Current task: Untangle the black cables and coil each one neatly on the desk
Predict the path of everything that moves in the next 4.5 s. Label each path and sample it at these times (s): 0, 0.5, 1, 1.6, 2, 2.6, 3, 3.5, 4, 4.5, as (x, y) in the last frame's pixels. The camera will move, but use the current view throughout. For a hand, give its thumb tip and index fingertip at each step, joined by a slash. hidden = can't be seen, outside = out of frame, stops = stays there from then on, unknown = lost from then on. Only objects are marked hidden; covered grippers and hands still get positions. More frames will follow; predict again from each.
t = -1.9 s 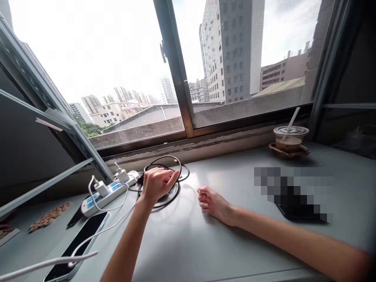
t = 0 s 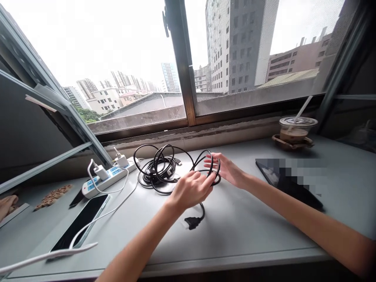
thick black cable: (191, 172) (188, 175) (185, 155) (196, 174) (199, 174) (174, 168) (169, 174) (169, 183) (171, 185) (167, 188)
thick black cable: (203, 176) (207, 180) (217, 156) (223, 163) (221, 166) (225, 156) (227, 152) (225, 154) (226, 159) (226, 166)
left hand: (212, 183)/(215, 175) (167, 149)/(156, 138) (180, 152)/(174, 154) (219, 189)/(213, 187) (207, 175)/(204, 160) (154, 148)/(153, 139) (146, 150)/(148, 139) (173, 151)/(172, 142) (176, 150)/(179, 154) (190, 163)/(192, 165)
right hand: (211, 154)/(206, 157) (213, 163)/(206, 155) (229, 143)/(223, 137) (227, 139)/(223, 138) (217, 146)/(211, 147) (244, 130)/(235, 137) (258, 125)/(246, 132) (248, 136)/(235, 137) (244, 133)/(239, 128) (202, 183)/(200, 181)

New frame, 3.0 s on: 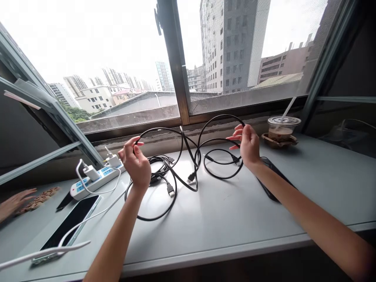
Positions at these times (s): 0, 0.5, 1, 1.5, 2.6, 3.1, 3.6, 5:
thick black cable: (162, 172) (161, 181) (164, 184) (158, 186) (150, 174) (159, 184) (163, 188) (182, 150)
thick black cable: (219, 150) (216, 151) (218, 157) (217, 163) (223, 159) (219, 157) (224, 153) (224, 127)
left hand: (138, 149)/(140, 137) (166, 149)/(165, 141) (168, 149)/(172, 152) (182, 161)/(185, 163) (107, 147)/(120, 151) (144, 156)/(142, 148) (155, 213)/(151, 215) (201, 110)/(203, 100)
right hand: (247, 124)/(236, 131) (236, 134)/(225, 136) (233, 131)/(230, 126) (194, 181)/(192, 178) (224, 144)/(219, 144) (220, 145)/(217, 145) (237, 111)/(230, 113) (223, 74)/(216, 80)

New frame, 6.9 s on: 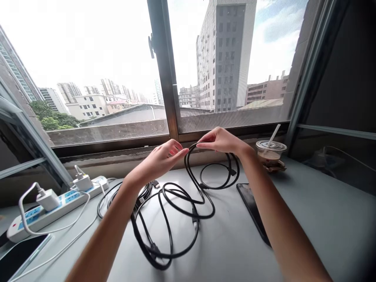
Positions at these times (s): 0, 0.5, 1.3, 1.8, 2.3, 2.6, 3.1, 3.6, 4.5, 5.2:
thick black cable: (167, 223) (163, 217) (156, 231) (160, 226) (157, 219) (158, 222) (182, 202) (157, 160) (153, 240) (146, 243)
thick black cable: (213, 167) (200, 151) (194, 173) (208, 157) (201, 171) (203, 173) (209, 158) (218, 148) (215, 155) (243, 151)
left hand: (189, 152)/(183, 152) (176, 139)/(177, 145) (170, 131)/(170, 126) (184, 184)/(185, 190) (184, 156)/(184, 152) (183, 158)/(185, 141) (181, 152)/(183, 152) (132, 123)/(139, 130) (188, 195)/(182, 203) (189, 187)/(185, 203)
right hand: (197, 148)/(197, 148) (202, 115)/(195, 117) (197, 112)/(190, 116) (229, 107)/(223, 108) (189, 127)/(190, 128) (172, 153)/(172, 142) (204, 124)/(204, 122) (240, 120)/(241, 121) (214, 118)/(215, 119) (251, 97)/(251, 101)

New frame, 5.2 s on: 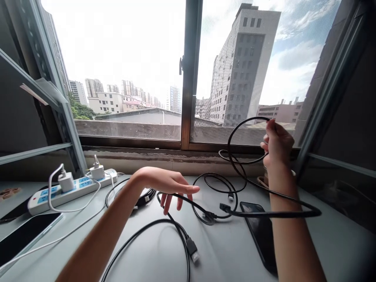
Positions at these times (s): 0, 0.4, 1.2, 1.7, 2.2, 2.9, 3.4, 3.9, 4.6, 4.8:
thick black cable: (164, 231) (160, 272) (148, 259) (142, 267) (142, 266) (143, 262) (142, 265) (149, 262) (144, 271) (143, 272)
thick black cable: (253, 168) (255, 157) (272, 161) (275, 175) (244, 169) (251, 168) (251, 178) (236, 176) (223, 183) (223, 182)
left hand: (203, 191)/(194, 207) (219, 241)/(181, 271) (151, 255)/(127, 267) (219, 193)/(213, 180) (179, 160)/(176, 172) (144, 243)/(122, 271) (203, 262)/(193, 268) (169, 277)/(180, 273) outside outside
right hand: (267, 121)/(266, 124) (282, 116)/(277, 119) (309, 127)/(307, 130) (305, 121)/(297, 126) (264, 128)/(264, 137) (289, 130)/(288, 136) (283, 111)/(282, 116) (246, 130)/(245, 132) (221, 166)/(223, 166) (219, 163)/(224, 166)

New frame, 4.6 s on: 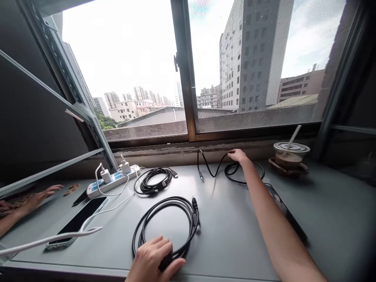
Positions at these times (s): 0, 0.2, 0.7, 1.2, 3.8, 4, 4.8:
thick black cable: (166, 231) (166, 232) (146, 181) (122, 142) (162, 175) stops
thick black cable: (230, 167) (230, 166) (225, 165) (217, 169) (195, 187) (198, 187) (202, 145)
left hand: (183, 256)/(165, 263) (186, 268)/(162, 271) (136, 167)/(144, 177) (130, 135)/(141, 143) (187, 179)/(187, 198) (191, 184)/(189, 199) (174, 174)/(180, 180)
right hand: (228, 151)/(230, 151) (225, 149)/(231, 151) (206, 144)/(216, 148) (180, 165)/(196, 155) unknown

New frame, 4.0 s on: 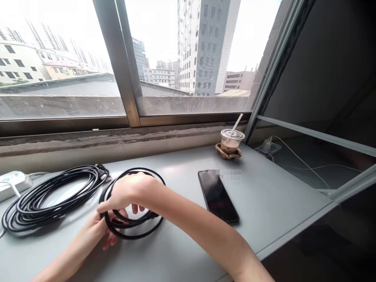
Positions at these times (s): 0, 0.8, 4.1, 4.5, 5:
thick black cable: (133, 204) (117, 150) (101, 121) (97, 126) (93, 134)
left hand: (121, 202)/(122, 220) (75, 201)/(100, 200) unknown
right hand: (89, 224)/(122, 215) (112, 34)/(129, 101) (64, 91)/(121, 89) unknown

